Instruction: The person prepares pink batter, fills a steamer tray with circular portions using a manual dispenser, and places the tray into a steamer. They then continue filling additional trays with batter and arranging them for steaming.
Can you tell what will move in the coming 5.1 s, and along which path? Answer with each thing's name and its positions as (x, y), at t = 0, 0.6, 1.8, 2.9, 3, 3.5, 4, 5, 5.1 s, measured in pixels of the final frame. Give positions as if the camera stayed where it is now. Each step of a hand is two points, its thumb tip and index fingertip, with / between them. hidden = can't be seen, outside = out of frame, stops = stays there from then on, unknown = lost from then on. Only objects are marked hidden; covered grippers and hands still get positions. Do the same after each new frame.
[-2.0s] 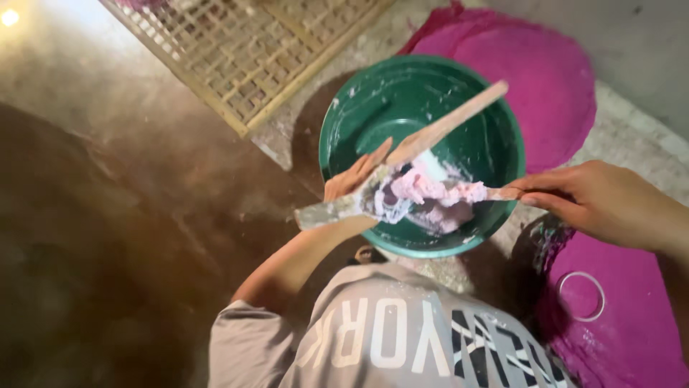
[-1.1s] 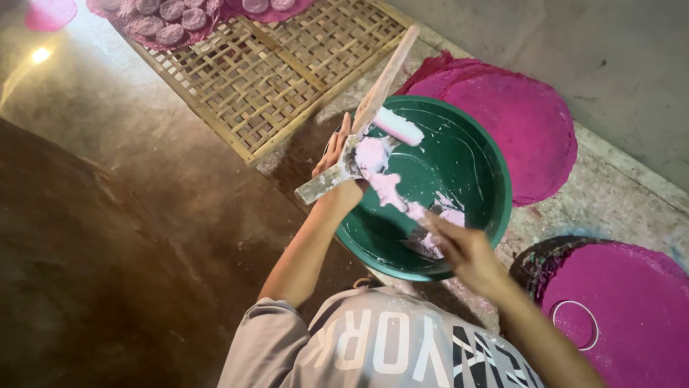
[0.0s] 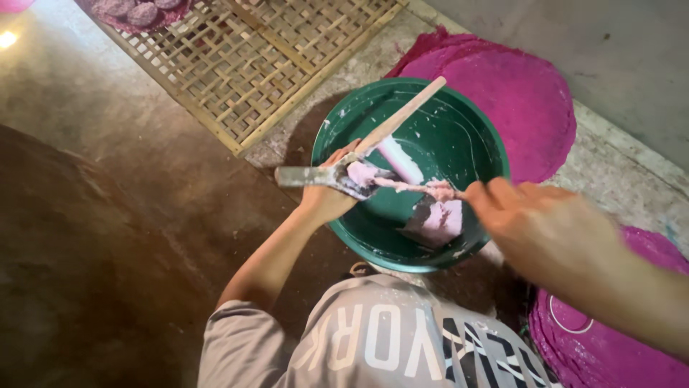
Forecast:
wooden batter press with brass nozzle: (355, 176) (354, 157) (335, 134) (375, 130) (368, 124) (459, 218) (656, 384) (668, 348) (658, 340)
wooden spatula stick: (436, 191) (433, 171) (473, 133) (424, 131) (433, 145) (464, 192) (493, 236) stops
left hand: (383, 191)/(375, 147) (375, 169)/(367, 124) (352, 159)/(360, 131) (392, 164)/(395, 153) (385, 155)/(387, 142) (443, 252)/(468, 232) (612, 378)/(629, 356) (603, 251)/(619, 258) (589, 245)/(603, 250)
right hand: (488, 214)/(468, 196) (477, 198)/(462, 180) (478, 159)/(475, 136) (439, 148)/(434, 135) (444, 157)/(440, 142) (566, 240)/(582, 174) outside outside outside

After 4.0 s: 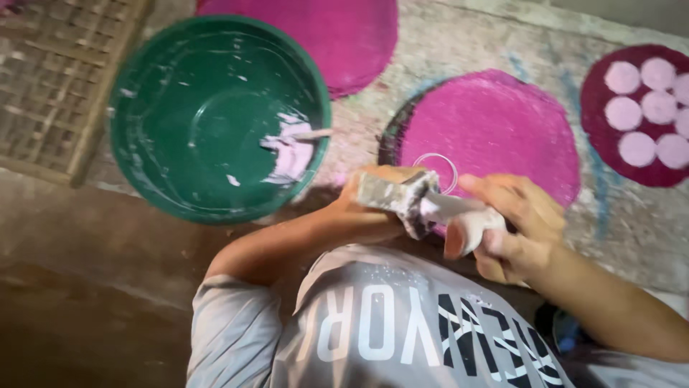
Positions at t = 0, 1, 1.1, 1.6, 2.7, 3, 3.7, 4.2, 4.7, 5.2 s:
wooden batter press with brass nozzle: (425, 205) (480, 162) (472, 160) (471, 156) (461, 146) (514, 144) (601, 148) (534, 133) (462, 119) (468, 113)
thin white ring mold: (435, 175) (435, 175) (435, 175) (435, 175) (435, 175) (435, 175) (455, 146) (448, 140) stops
left hand: (423, 215)/(431, 188) (397, 104)/(411, 102) (388, 104)/(399, 103) (397, 102)/(406, 105) (394, 79)/(418, 77) (428, 154)/(431, 120) (454, 171)/(457, 105) (455, 113)/(455, 83) (373, 69)/(406, 80) (390, 65)/(415, 79)
right hand: (472, 240)/(486, 222) (530, 165)/(518, 207) (516, 164)/(509, 206) (510, 165)/(516, 195) (499, 162)/(495, 181) (568, 177)/(519, 180) (650, 189)/(579, 174) (585, 158)/(531, 173) (498, 125)/(507, 159) (502, 118)/(511, 139)

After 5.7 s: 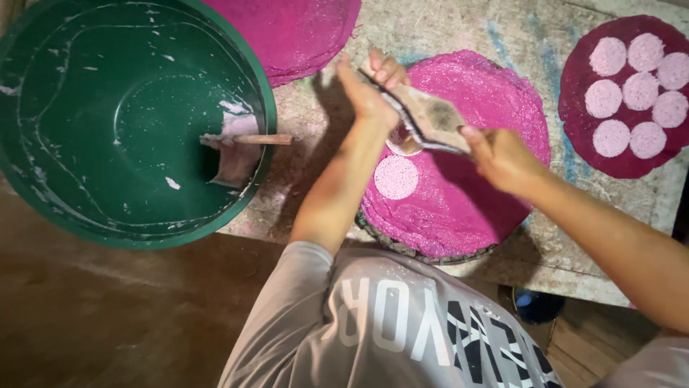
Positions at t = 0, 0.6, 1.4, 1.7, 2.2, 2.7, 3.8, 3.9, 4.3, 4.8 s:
wooden batter press with brass nozzle: (431, 121) (439, 102) (539, 122) (568, 157) (622, 171) (461, 377) outside (13, 221) (18, 214) (19, 208)
wooden spatula stick: (250, 139) (250, 139) (250, 139) (250, 139) (250, 139) (250, 139) (202, 115) (208, 120) (223, 146) (187, 181)
thin white ring mold: (406, 135) (406, 135) (407, 138) (408, 137) (420, 116) (433, 93) stops
left hand: (343, 50)/(373, 68) (362, 27)/(393, 39) (411, 157)/(389, 95) (415, 162)/(394, 104) (515, 175)/(550, 86) (430, 365)/(447, 338) (23, 207)/outside (29, 199)/outside (43, 191)/outside (43, 189)/outside
right hand: (466, 126)/(471, 157) (473, 113)/(476, 137) (554, 163)/(516, 155) (574, 199)/(530, 184) (598, 231)/(568, 210) outside/(514, 331) (219, 126)/(223, 121) (217, 124)/(226, 122) (232, 165)/(231, 157) (196, 188)/(197, 179)

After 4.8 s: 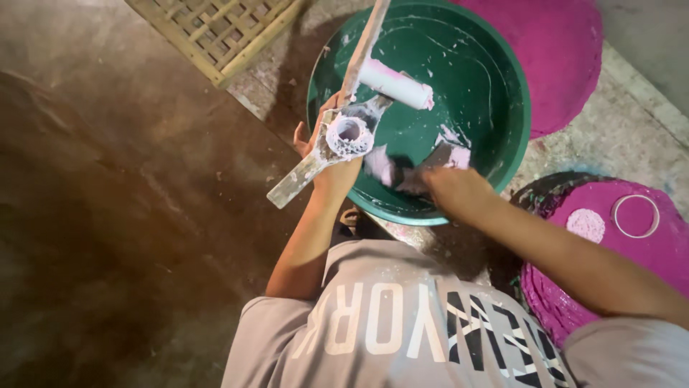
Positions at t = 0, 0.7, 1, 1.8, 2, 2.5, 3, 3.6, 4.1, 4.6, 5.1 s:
wooden batter press with brass nozzle: (348, 133) (397, 159) (369, 145) (377, 143) (379, 147) (366, 147) (345, 105) (392, 95) (356, 91) (329, 80) (532, 239)
wooden spatula stick: (415, 178) (444, 160) (466, 180) (445, 167) (471, 158) (470, 166) (470, 132) (430, 130) (495, 115) (438, 148) (445, 183)
left hand: (367, 130)/(352, 100) (412, 176)/(415, 138) (395, 164)/(398, 135) (398, 160)/(397, 115) (397, 160)/(402, 120) (389, 156)/(397, 108) (389, 120)/(385, 85) (395, 101)/(399, 65) (368, 125)/(372, 106) (342, 119)/(349, 99) (508, 279)/(529, 260)
right hand: (436, 187)/(431, 181) (460, 181)/(453, 172) (525, 210)/(507, 193) (481, 194)/(476, 187) (530, 192)/(520, 177) (507, 197)/(498, 188) (504, 160)/(507, 133) (440, 149)/(439, 121) (510, 143)/(504, 112) (465, 170)/(454, 154) outside

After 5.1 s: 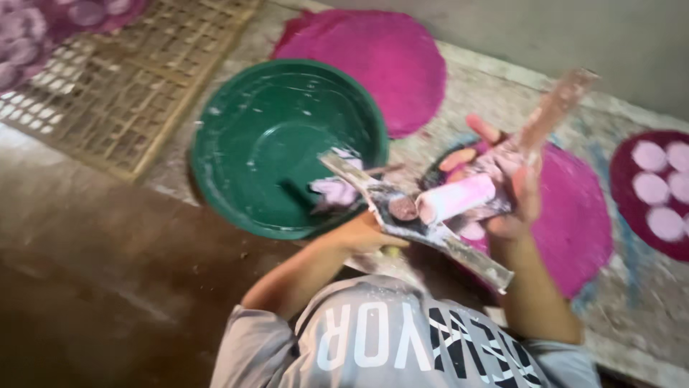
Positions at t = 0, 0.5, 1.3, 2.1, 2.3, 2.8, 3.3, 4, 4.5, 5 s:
wooden batter press with brass nozzle: (415, 210) (598, 307) (682, 320) (666, 289) (648, 281) (566, 259) (528, 235) (522, 227) (534, 230) (580, 239)
thin white ring mold: (542, 172) (542, 172) (504, 191) (503, 232) (509, 237) (501, 242) stops
round tray with pink mesh liners: (522, 221) (522, 221) (512, 243) (546, 252) stops
left hand: (419, 252)/(434, 229) (575, 328)/(586, 297) (440, 188)/(445, 190) (496, 255)/(500, 251) (506, 260)/(512, 248) (513, 185)/(541, 173) (465, 164)/(475, 171) (468, 157)/(479, 166) (480, 159)/(492, 164) (502, 221)/(512, 192)
right hand: (515, 178)/(519, 112) (638, 351)/outside (664, 378)/(647, 332) (640, 341)/(629, 301) (633, 336)/(616, 299) (619, 289)/(566, 304) (570, 259)/(553, 293) (557, 254)/(537, 269) (570, 250)/(558, 280) (625, 284)/(581, 262)

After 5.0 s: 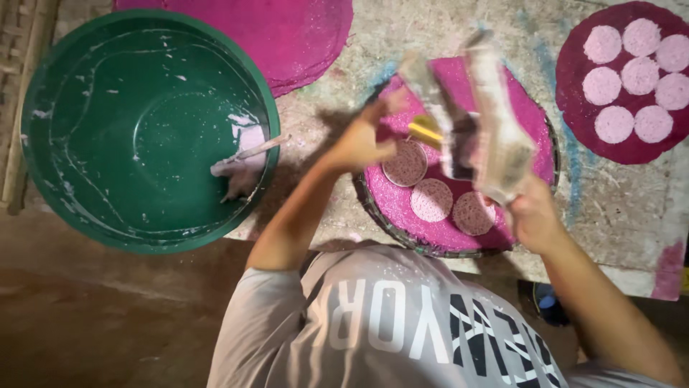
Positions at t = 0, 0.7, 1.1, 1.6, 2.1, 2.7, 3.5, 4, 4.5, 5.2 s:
wooden batter press with brass nozzle: (479, 145) (570, 159) (474, 121) (448, 108) (434, 93) (445, 85) (608, 170) (651, 213) outside (75, 266)
thin white ring mold: (405, 163) (428, 116) (426, 116) (422, 117) (422, 117) (422, 117) (422, 118) (456, 71) stops
left hand: (396, 139)/(407, 96) (432, 130)/(434, 66) (383, 31)/(425, 42) (367, 43)/(380, 58) (358, 24)/(369, 39) (369, 19)/(379, 32) (439, 149)/(422, 87) (568, 257)/(632, 167) (410, 363)/(414, 347) (98, 289)/(104, 259)
right hand: (518, 196)/(484, 169) (599, 218)/(554, 174) (517, 135)/(501, 174) (482, 113)/(489, 146) (465, 106)/(471, 129) (475, 95)/(481, 116) (623, 219)/(568, 184) (619, 286)/(621, 266) outside/(492, 367) (87, 196)/(36, 194)

